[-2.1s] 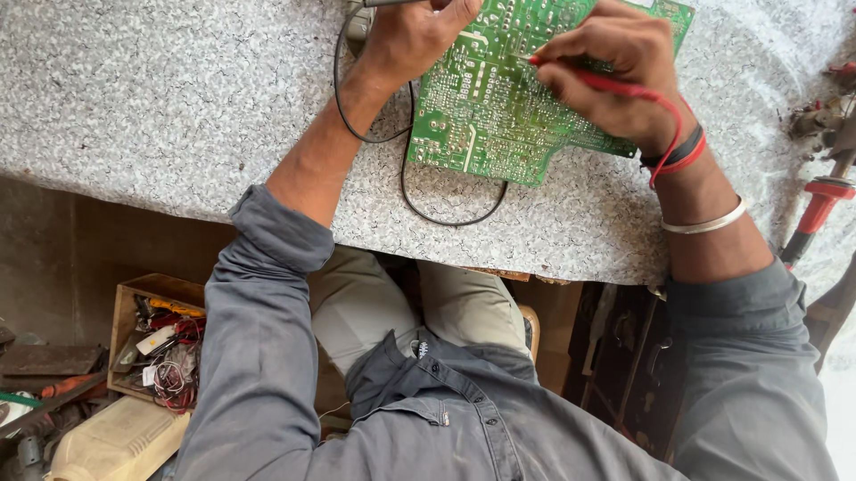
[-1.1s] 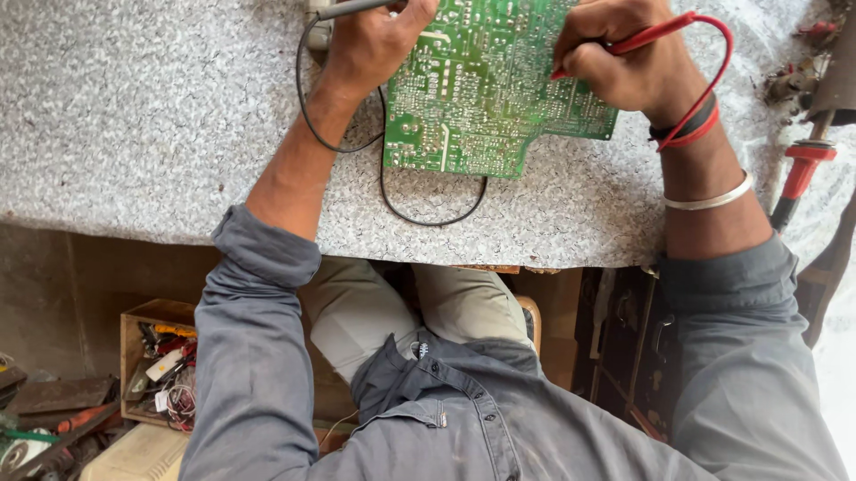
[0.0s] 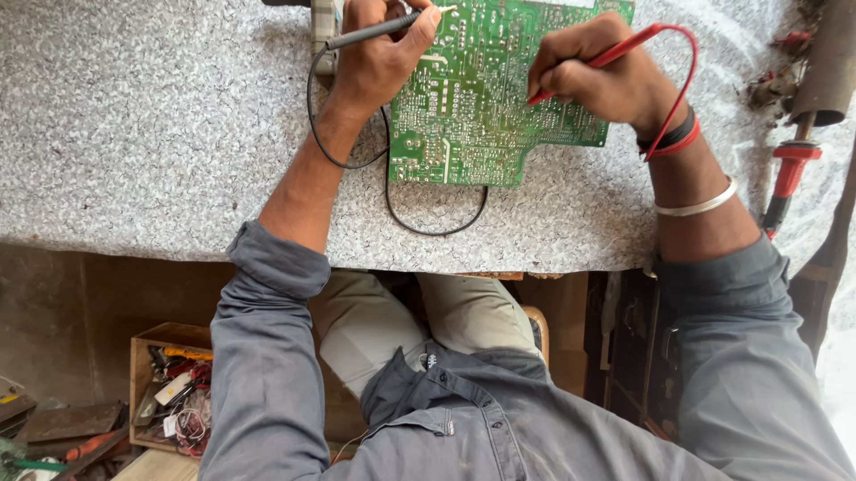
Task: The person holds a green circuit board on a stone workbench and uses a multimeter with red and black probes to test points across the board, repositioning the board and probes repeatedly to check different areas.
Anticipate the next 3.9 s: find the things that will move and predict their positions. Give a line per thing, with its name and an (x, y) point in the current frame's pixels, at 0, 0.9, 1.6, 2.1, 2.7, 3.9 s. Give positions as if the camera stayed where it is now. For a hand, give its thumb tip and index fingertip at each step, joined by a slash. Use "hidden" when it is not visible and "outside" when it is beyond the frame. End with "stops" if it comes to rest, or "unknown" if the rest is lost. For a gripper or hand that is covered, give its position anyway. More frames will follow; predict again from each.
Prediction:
red multimeter probe: (597, 61) (581, 71) (587, 60) (592, 53) (599, 45) (576, 51)
left hand: (434, 13)/(426, 15) (434, 21)/(420, 26) (433, 22)/(410, 44) (431, 20)/(415, 32) (429, 12)/(414, 18) (436, 5)/(418, 10)

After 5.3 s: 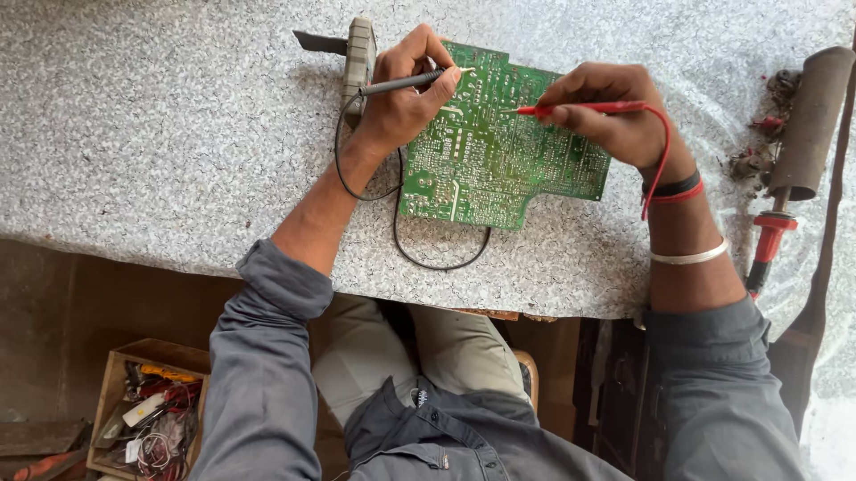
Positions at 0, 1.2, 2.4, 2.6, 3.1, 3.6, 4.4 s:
red multimeter probe: (583, 108) (571, 89) (571, 82) (570, 82) (570, 85) (574, 84) (577, 83)
right hand: (556, 114)/(550, 104) (550, 77)/(547, 72) (549, 73)/(546, 65) (548, 74)/(544, 65) (545, 77)/(541, 69) (553, 72)/(546, 67) (553, 71)/(549, 70)

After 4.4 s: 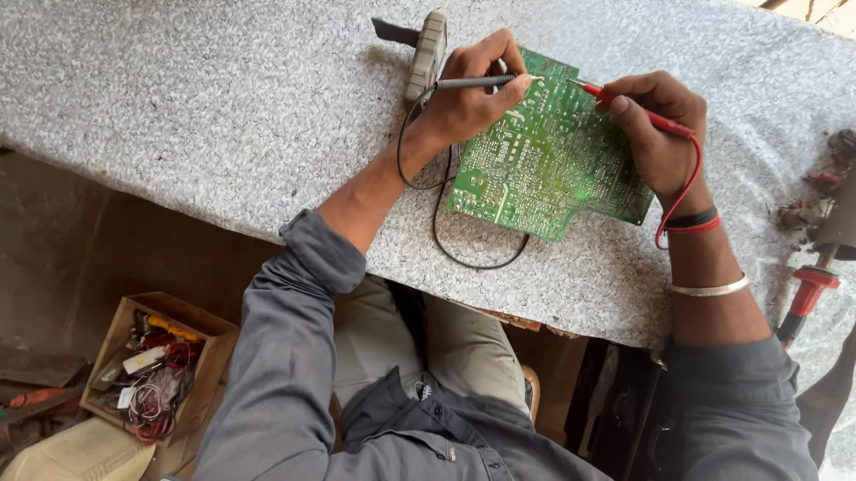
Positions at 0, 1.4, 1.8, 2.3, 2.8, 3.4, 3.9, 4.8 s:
green circuit board: (551, 151) (559, 152) (555, 154) (542, 157) (540, 161) (538, 161) (538, 161) (532, 153)
red multimeter probe: (638, 112) (623, 105) (646, 101) (618, 119) (613, 122) (615, 119) (617, 119) (619, 110)
gray-black multimeter probe: (481, 81) hidden (395, 29) (378, 61) (440, 76) (460, 89) (461, 84) (453, 37)
gray digital multimeter: (427, 59) (432, 51) (442, 45) (443, 51) (440, 26) stops
left hand: (530, 77)/(512, 78) (442, 27)/outside (429, 10)/outside (428, 2)/(448, 3) (491, 68)/(506, 51) (497, 84)/(496, 76) (495, 83)/(491, 75) (490, 13)/outside
right hand: (616, 97)/(612, 95) (604, 96)/(601, 80) (620, 93)/(620, 72) (589, 120)/(596, 99) (587, 122)/(592, 104) (590, 121)/(594, 103) (591, 119)/(597, 104) (594, 106)/(599, 93)

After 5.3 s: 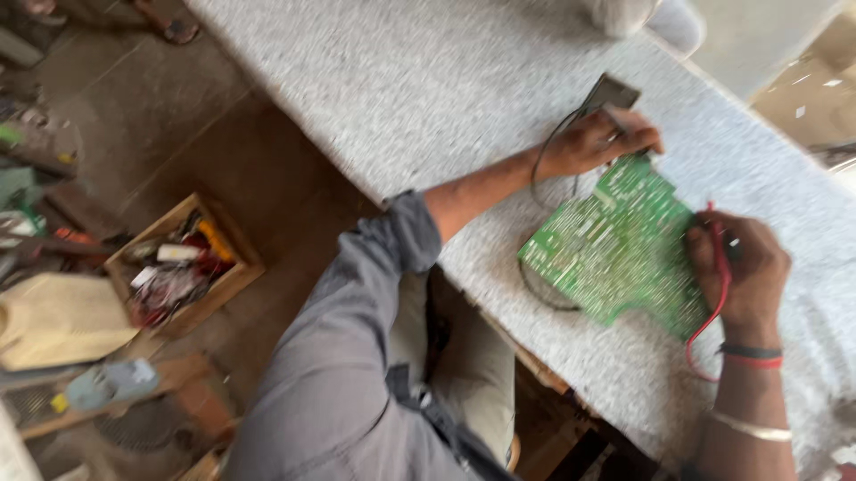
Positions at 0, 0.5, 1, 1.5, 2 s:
green circuit board: (623, 247) (622, 238) (619, 251) (617, 264) (612, 267)
red multimeter probe: (717, 243) (717, 230) (716, 247) (714, 269) (711, 269)
gray-black multimeter probe: (621, 123) (629, 125) (637, 127) (647, 143) (648, 162)
right hand: (697, 232)/(710, 225) (698, 225)/(709, 220) (697, 232)/(708, 224) (692, 260)/(703, 248) (691, 259)/(702, 252)

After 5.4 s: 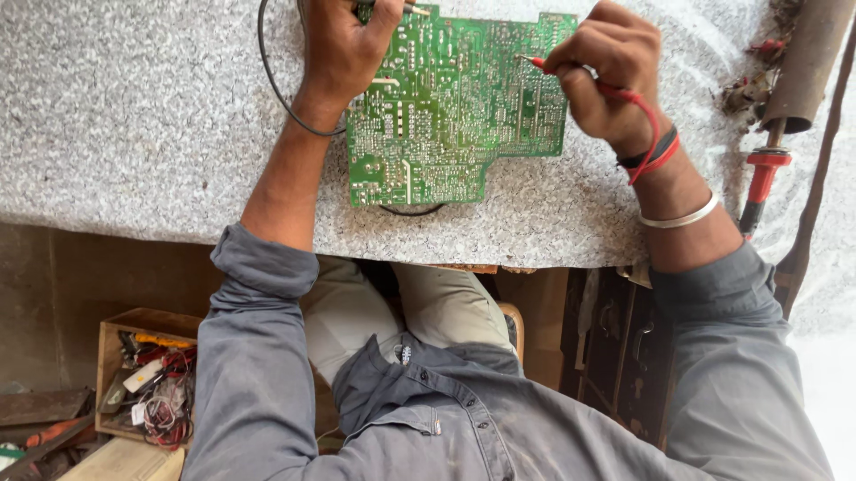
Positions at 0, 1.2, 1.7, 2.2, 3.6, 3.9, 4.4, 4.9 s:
green circuit board: hidden (438, 122) (433, 127) (432, 130) (433, 131) (442, 127) (457, 105) (461, 105)
red multimeter probe: (586, 80) (577, 91) (569, 77) (566, 79) (557, 83) (576, 78) (598, 55) (682, 9)
gray-black multimeter probe: hidden (332, 6) (327, 9) (325, 10) (329, 12) (346, 9) outside outside
right hand: (571, 67)/(561, 71) (552, 81)/(548, 82) (553, 75)/(544, 81) (547, 77)/(538, 84) (525, 70)/(521, 78) (524, 64)/(527, 70) (541, 35)/(546, 29) outside

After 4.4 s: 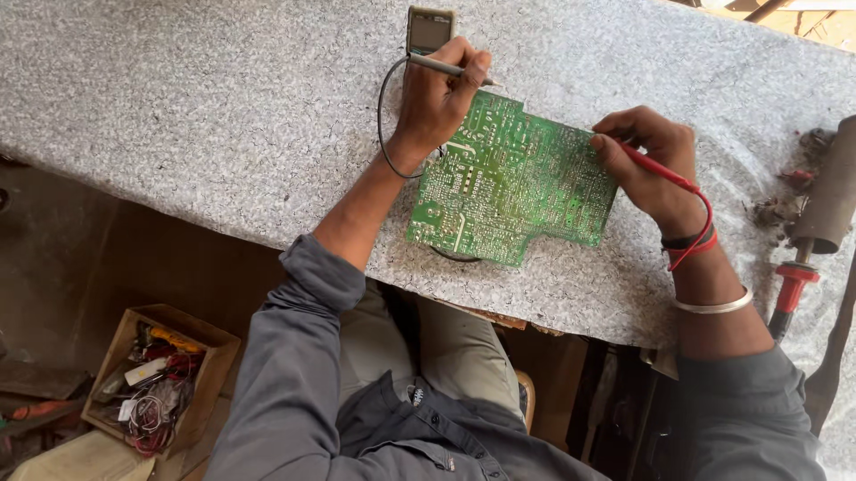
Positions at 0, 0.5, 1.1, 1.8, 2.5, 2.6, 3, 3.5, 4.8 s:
red multimeter probe: (645, 162) (722, 139) (754, 98) (664, 136) (653, 142) (652, 143) (658, 135) stops
gray-black multimeter probe: (444, 68) (446, 69) (448, 70) (435, 78) (430, 77) (429, 77) (431, 77) (429, 76) (454, 65)
left hand: (487, 59)/(470, 83) (488, 59)/(470, 84) (490, 65)/(469, 85) (476, 69)/(468, 88) (473, 70)/(464, 90) (473, 70)/(464, 90) (473, 70)/(465, 88) (471, 67)/(462, 90) (489, 59)/(470, 80)
right hand: (596, 138)/(602, 134) (649, 118)/(654, 118) (698, 106)/(687, 103) (613, 159)/(614, 147) (598, 168)/(597, 151) (596, 170)/(595, 153) (601, 155)/(601, 139) (602, 152)/(600, 136) (614, 147)/(602, 146)

